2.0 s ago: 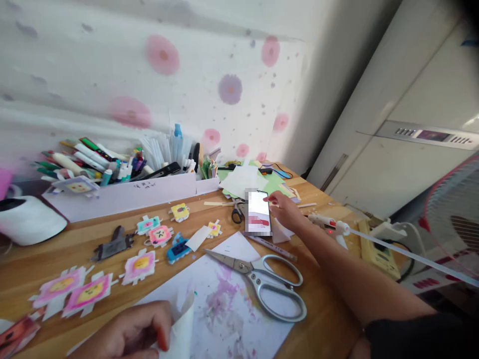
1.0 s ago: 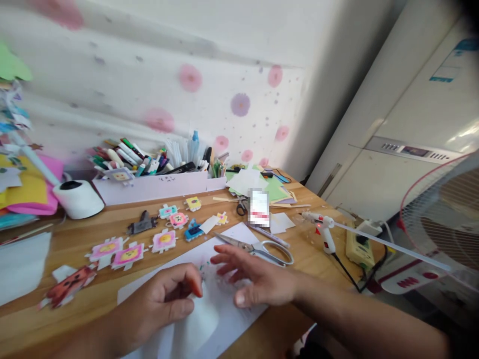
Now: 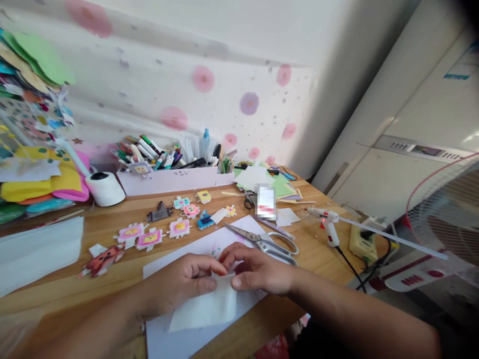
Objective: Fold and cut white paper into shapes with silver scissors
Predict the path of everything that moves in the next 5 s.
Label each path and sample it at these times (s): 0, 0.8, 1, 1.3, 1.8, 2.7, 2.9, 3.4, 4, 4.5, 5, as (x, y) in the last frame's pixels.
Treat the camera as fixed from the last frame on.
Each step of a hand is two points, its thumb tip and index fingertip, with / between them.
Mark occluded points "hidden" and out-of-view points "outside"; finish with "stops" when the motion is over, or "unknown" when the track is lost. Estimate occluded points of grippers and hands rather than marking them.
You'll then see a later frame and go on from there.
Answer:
white tissue strip: (208, 304) (225, 270) (221, 276) (220, 274) (221, 274) (221, 274) (220, 274) (224, 270) (229, 255) (229, 253) (233, 249)
left hand: (221, 281)/(225, 280) (206, 262)/(199, 268) (203, 266)/(198, 273) (204, 265)/(198, 273) (206, 264)/(198, 271) (206, 265)/(198, 272) (208, 263)/(199, 271) (210, 263)/(208, 271) (213, 254)/(206, 264) (212, 252)/(201, 265) (209, 247)/(201, 257)
right hand: (231, 290)/(228, 273) (253, 246)/(253, 246) (271, 227)/(267, 224) (275, 222)/(270, 219) (283, 213)/(278, 210) (280, 216)/(276, 215) (276, 220)/(272, 219) (240, 276)/(233, 254) (251, 244)/(255, 243) (254, 234)/(259, 236) (256, 230)/(262, 235)

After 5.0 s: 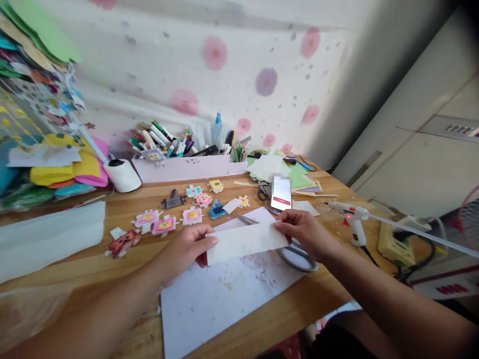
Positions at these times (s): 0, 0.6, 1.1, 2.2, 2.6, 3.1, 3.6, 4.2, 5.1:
white tissue strip: (246, 241) (245, 239) (246, 244) (250, 260) (250, 252) (241, 250) (232, 268) (241, 273) (238, 272)
left hand: (221, 238)/(213, 246) (220, 234)/(211, 245) (221, 236)/(212, 245) (225, 243)/(212, 254) (225, 242)/(212, 253) (224, 240)/(212, 253) (231, 246)/(234, 257) (237, 266)/(238, 261) (233, 252)/(227, 265)
right hand: (272, 223)/(278, 228) (273, 223)/(277, 228) (275, 226)/(284, 233) (275, 247)/(294, 252) (269, 233)/(287, 242) (259, 240)/(263, 237) (238, 268)/(237, 267) (236, 262)/(237, 234) (234, 253)/(242, 257)

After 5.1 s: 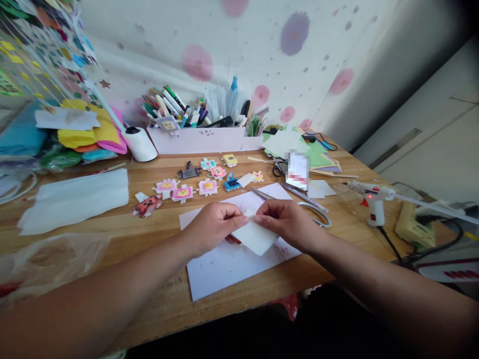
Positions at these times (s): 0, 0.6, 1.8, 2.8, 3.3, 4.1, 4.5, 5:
large silver scissors: (301, 208) (301, 208) (303, 218) (275, 238) (271, 241) (277, 243) (279, 240) (273, 241)
white tissue strip: (254, 235) (248, 218) (222, 230) (226, 229) (225, 233) (225, 232) (227, 230) (229, 229)
left hand: (250, 218)/(243, 229) (238, 204)/(229, 217) (225, 216)/(214, 220) (228, 213)/(219, 220) (228, 214)/(224, 219) (228, 212)/(219, 219) stops
right hand: (251, 219)/(258, 224) (252, 231)/(262, 233) (317, 222)/(300, 211) (291, 241)/(269, 224) (290, 241)/(266, 225) (295, 238)/(276, 226) (299, 236)/(278, 224) (293, 234)/(274, 225)

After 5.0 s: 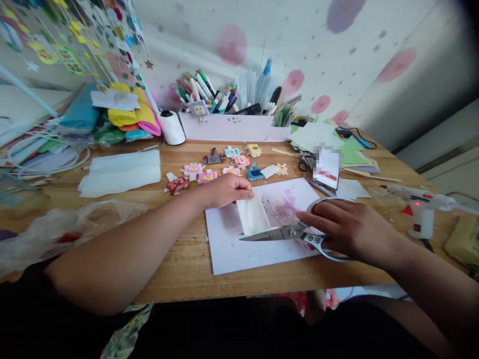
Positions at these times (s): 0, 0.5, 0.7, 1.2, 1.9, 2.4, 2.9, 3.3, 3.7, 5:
large silver scissors: (297, 233) (311, 210) (320, 198) (316, 208) stops
white tissue strip: (253, 214) (253, 199) (255, 195) (272, 211) (282, 219) (271, 209) (266, 218) (265, 221) (262, 222) (250, 218)
small white tissue piece: hidden hidden hidden hidden hidden hidden (263, 194) (289, 198) stops
left hand: (255, 196)/(242, 201) (249, 184)/(240, 192) (249, 181)/(241, 190) (268, 195)/(256, 202) (277, 202)/(266, 206) (261, 195)/(252, 200) (253, 189)/(248, 192) (259, 218)/(261, 206) (253, 222)/(251, 213) (241, 208)/(241, 208)
right hand: (320, 229)/(299, 218) (327, 219)/(310, 202) (327, 209)/(319, 192) (326, 215)/(319, 196) (284, 220)/(286, 220) (280, 216)/(281, 205) (279, 202)/(275, 183) (298, 191)/(294, 180) (284, 224)/(277, 222) (300, 231)/(290, 227)

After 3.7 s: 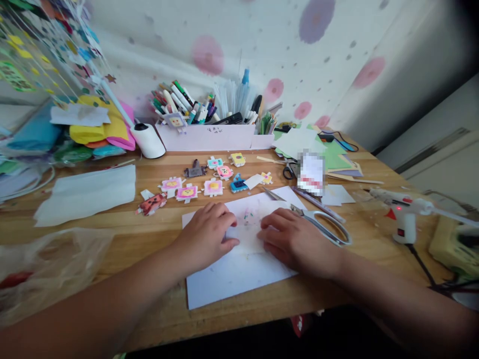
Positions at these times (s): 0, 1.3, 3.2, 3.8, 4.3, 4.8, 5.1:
white tissue strip: (246, 239) (234, 234) (234, 230) stops
white paper sheet with stepped edge: (299, 143) (299, 143) (299, 143) (295, 143) (300, 130) (275, 144) (260, 178)
left hand: (236, 241)/(234, 230) (222, 227)/(222, 227) (224, 208)/(226, 208) unknown
right hand: (267, 242)/(260, 240) (283, 249)/(273, 245) (333, 149)/(333, 147) (310, 132)/(313, 128) (328, 98)/(331, 97) (343, 131)/(347, 138) (325, 178)/(328, 180)

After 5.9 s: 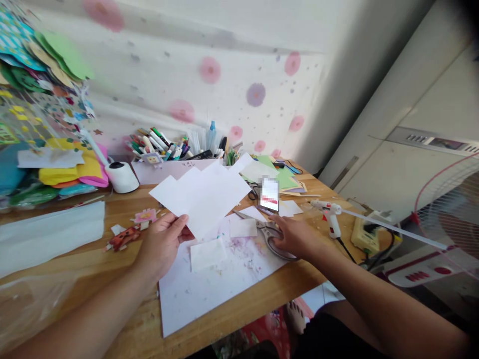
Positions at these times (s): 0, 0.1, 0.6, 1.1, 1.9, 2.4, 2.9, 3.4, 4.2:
large silver scissors: (269, 230) (270, 228) (297, 240) (284, 258) (286, 263) stops
white paper sheet with stepped edge: (204, 196) (204, 196) (209, 193) (240, 183) (247, 193) (249, 191) (241, 199) (242, 198) (246, 196)
left hand: (192, 216)/(191, 220) (193, 216)/(191, 221) (196, 212)/(194, 215) (224, 199)/(219, 208) (231, 210)/(227, 218) stops
right hand: (277, 239)/(269, 219) (279, 236)/(271, 218) (290, 252)/(289, 234) (295, 281)/(280, 267) (294, 283)/(284, 280) (295, 288)/(275, 265) (295, 289)/(270, 260) (294, 292)/(269, 265) (290, 292)/(269, 259)

